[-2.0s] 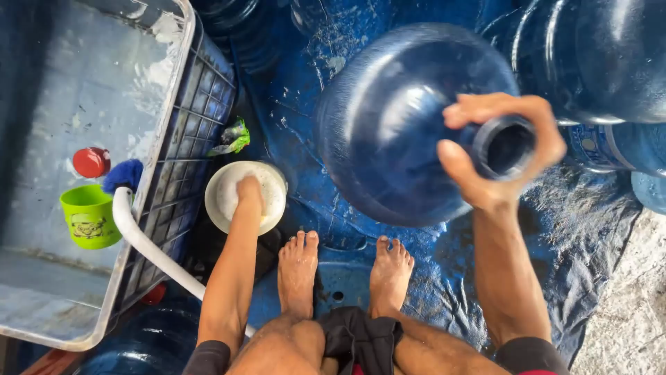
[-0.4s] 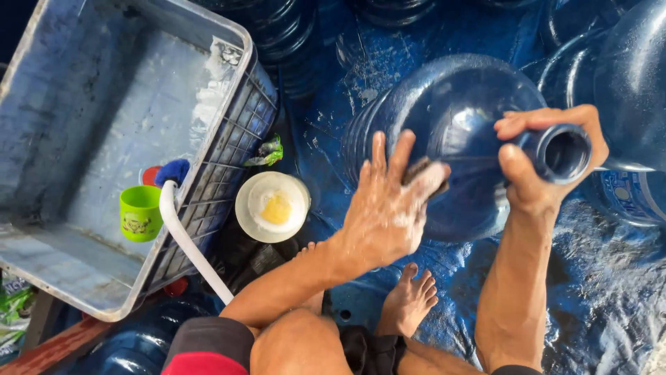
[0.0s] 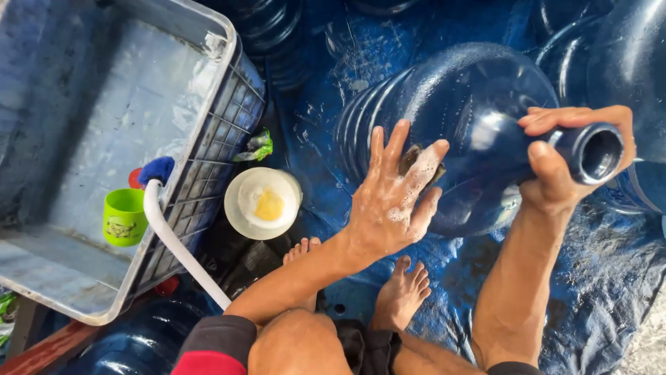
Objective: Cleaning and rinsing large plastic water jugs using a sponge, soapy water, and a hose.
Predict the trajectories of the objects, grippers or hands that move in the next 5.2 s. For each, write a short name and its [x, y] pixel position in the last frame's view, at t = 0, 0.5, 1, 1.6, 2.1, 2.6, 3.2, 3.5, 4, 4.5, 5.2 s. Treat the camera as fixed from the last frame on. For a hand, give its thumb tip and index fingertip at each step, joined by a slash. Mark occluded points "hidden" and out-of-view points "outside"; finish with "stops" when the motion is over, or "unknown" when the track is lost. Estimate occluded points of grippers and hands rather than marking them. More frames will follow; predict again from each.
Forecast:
large blue plastic water jug: [458, 141] [453, 136] [460, 132] [445, 138] [442, 125] [440, 122] [421, 119] [422, 111] [426, 112] [455, 130] [460, 119]
brown scrub brush with white bristles: [421, 167] [383, 144] [381, 102] [406, 88] [447, 150] [437, 156] [367, 48] [418, 146] [392, 127] [382, 104] [388, 158]
left hand: [431, 176]/[436, 135] [407, 153]/[379, 98] [404, 120]/[383, 65] [418, 112]/[412, 51] [449, 160]/[449, 96] [434, 166]/[435, 114] [385, 70]/[363, 22] [421, 160]/[409, 111] [407, 149]/[392, 109] [401, 122]/[390, 84] [399, 161]/[374, 111]
right hand: [533, 146]/[570, 121] [525, 136]/[564, 109] [534, 123]/[569, 97] [509, 122]/[530, 93] [514, 117]/[542, 92] [495, 107]/[522, 83] [452, 92]/[489, 73] [458, 85]/[496, 68] [430, 118]/[473, 85] [463, 135]/[487, 115] [547, 111]/[567, 87]

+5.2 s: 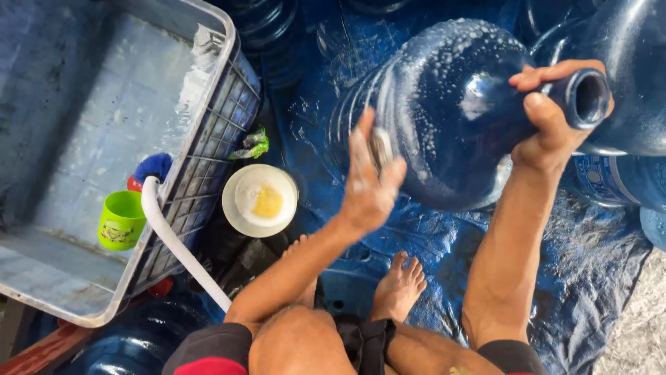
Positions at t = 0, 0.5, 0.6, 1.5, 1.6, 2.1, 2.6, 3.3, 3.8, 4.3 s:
large blue plastic water jug: [450, 115] [446, 128] [432, 142] [417, 162] [418, 155] [415, 140] [415, 109] [437, 111] [443, 108] [436, 102]
brown scrub brush with white bristles: [381, 152] [377, 171] [362, 101] [382, 80] [385, 77] [420, 124] [426, 165] [377, 105] [377, 103] [415, 182]
left hand: [391, 155]/[367, 106] [383, 161]/[359, 121] [374, 107]/[360, 56] [396, 103]/[387, 44] [395, 108]/[389, 48] [417, 150]/[415, 92] [430, 168]/[423, 119] [391, 122]/[384, 82] [371, 130]/[379, 104] [397, 184]/[410, 166]
right hand: [531, 106]/[548, 83] [523, 124]/[539, 97] [493, 154]/[511, 121] [470, 180]/[477, 147] [466, 171]/[475, 137] [460, 140]/[478, 112] [467, 97]/[493, 81] [435, 125]/[475, 97] [439, 89]/[468, 68] [440, 77]/[462, 60]

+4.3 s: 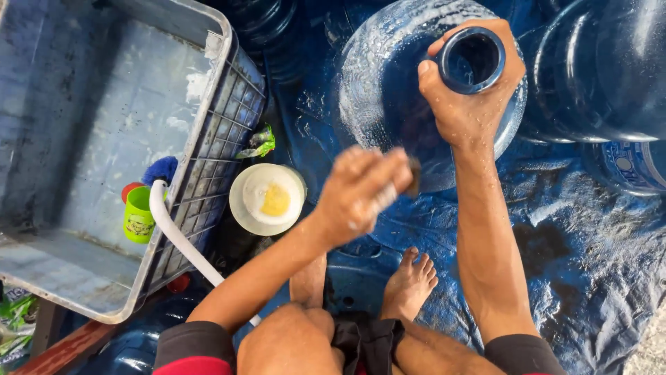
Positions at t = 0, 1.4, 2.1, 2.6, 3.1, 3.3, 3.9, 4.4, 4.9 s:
large blue plastic water jug: [425, 94] [443, 106] [440, 94] [417, 91] [391, 98] [387, 104] [392, 112] [397, 101] [386, 133]
brown scrub brush with white bristles: [409, 177] [385, 151] [350, 80] [369, 142] [390, 194] [316, 88] [369, 192] [384, 177] [356, 116]
left hand: [390, 180]/[403, 161] [384, 166]/[380, 139] [363, 114]/[345, 79] [368, 153]/[358, 129] [377, 196]/[387, 173] [325, 119]/[328, 87] [353, 185]/[370, 168] [380, 187]/[393, 164] [375, 146]/[368, 103]
right hand: [428, 67]/[448, 49] [551, 97]/[576, 68] [506, 72]/[530, 51] [459, 55]/[484, 39] [389, 76]/[410, 56] [389, 98]/[412, 71] [413, 117]/[433, 86] [409, 119]/[446, 82] [425, 149]/[457, 123]

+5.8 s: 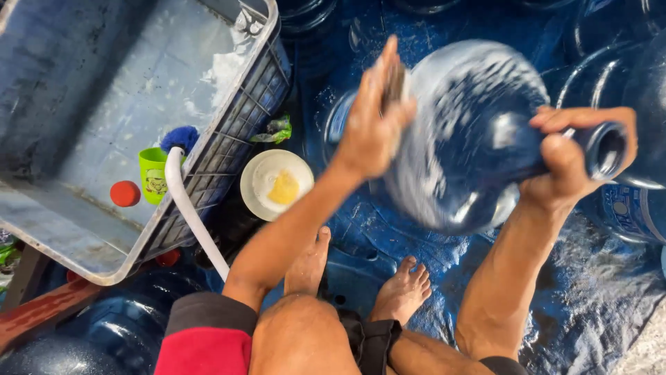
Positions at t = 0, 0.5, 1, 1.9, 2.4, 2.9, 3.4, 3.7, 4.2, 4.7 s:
large blue plastic water jug: [458, 136] [449, 150] [444, 141] [412, 141] [427, 125] [454, 120] [448, 140] [433, 165] [439, 170] [449, 161]
brown scrub brush with white bristles: [395, 90] [382, 97] [384, 78] [412, 42] [424, 91] [415, 144] [448, 166] [429, 86] [409, 81] [412, 88]
left hand: [412, 111]/[391, 53] [402, 102]/[379, 44] [400, 100]/[379, 43] [420, 75]/[412, 15] [435, 118]/[422, 57] [427, 162]/[417, 112] [448, 182]/[458, 136] [428, 110]/[437, 48] [410, 111]/[424, 53] [423, 116]/[426, 56]
right hand: [558, 134]/[579, 118] [535, 139]/[564, 124] [517, 135]/[539, 118] [460, 138]/[484, 121] [492, 113]/[523, 109] [452, 151]/[488, 115] [503, 146]/[535, 122] [494, 190]/[526, 171] [509, 195]/[535, 170] [544, 170]/[567, 148]

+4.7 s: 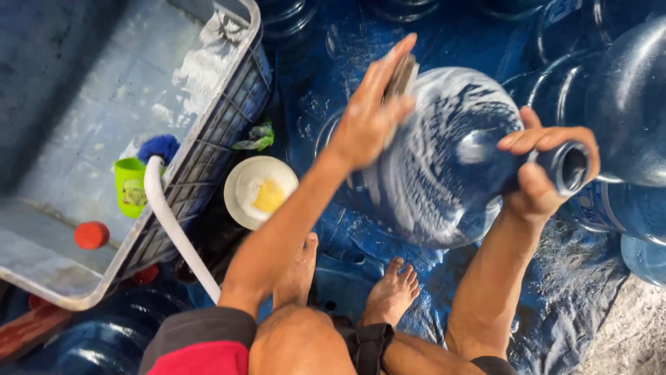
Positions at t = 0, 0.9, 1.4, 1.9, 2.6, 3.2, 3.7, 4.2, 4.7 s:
large blue plastic water jug: [437, 156] [450, 137] [442, 136] [436, 123] [445, 116] [454, 102] [450, 138] [442, 151] [449, 139]
brown scrub brush with white bristles: [401, 83] [396, 83] [413, 132] [397, 110] [376, 82] [388, 166] [395, 192] [396, 139] [390, 142]
left hand: [411, 111]/[414, 50] [411, 99]/[395, 42] [414, 145]/[421, 86] [447, 193]/[464, 142] [392, 101]/[372, 44] [394, 169]/[367, 118] [406, 195]/[385, 145] [408, 160]/[395, 98] [399, 160]/[383, 103]
right hand: [528, 165]/[550, 143] [542, 134]/[565, 119] [541, 131]/[562, 115] [519, 122]/[541, 105] [533, 114]/[553, 113] [567, 105]/[578, 101] [571, 155]/[588, 143] [547, 191]/[578, 172] [550, 177]/[580, 156]

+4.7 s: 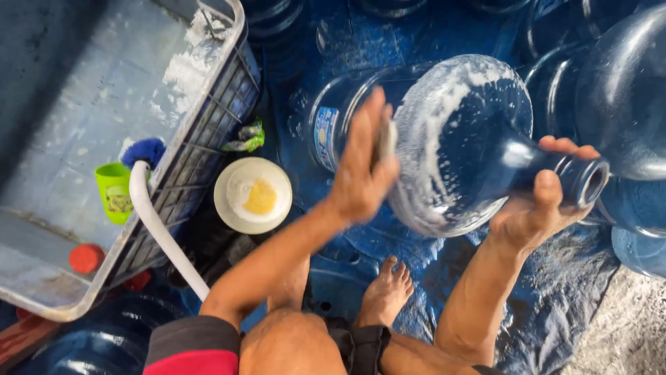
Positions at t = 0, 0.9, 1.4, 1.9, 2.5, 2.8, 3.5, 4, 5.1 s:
large blue plastic water jug: [445, 142] [446, 142] [441, 153] [460, 135] [452, 145] [458, 146] [453, 166] [440, 170] [441, 157]
brown scrub brush with white bristles: [385, 146] [388, 194] [392, 178] [261, 177] [251, 186] [263, 175] [402, 158] [405, 108] [392, 117]
left hand: [394, 164]/[377, 105] [397, 200]/[379, 142] [396, 185]/[392, 122] [270, 175]/[256, 158] [249, 179]/[255, 161] [259, 173]/[260, 149] [395, 173]/[387, 129] [392, 119]/[394, 87] [387, 124]/[389, 89]
right hand: [549, 181]/[578, 159] [559, 169]/[585, 156] [571, 185]/[587, 164] [583, 204]/[578, 156] [611, 186]/[593, 162] [601, 207]/[594, 177] [590, 204]/[605, 190] [565, 199]/[581, 178] [575, 174]/[584, 156]

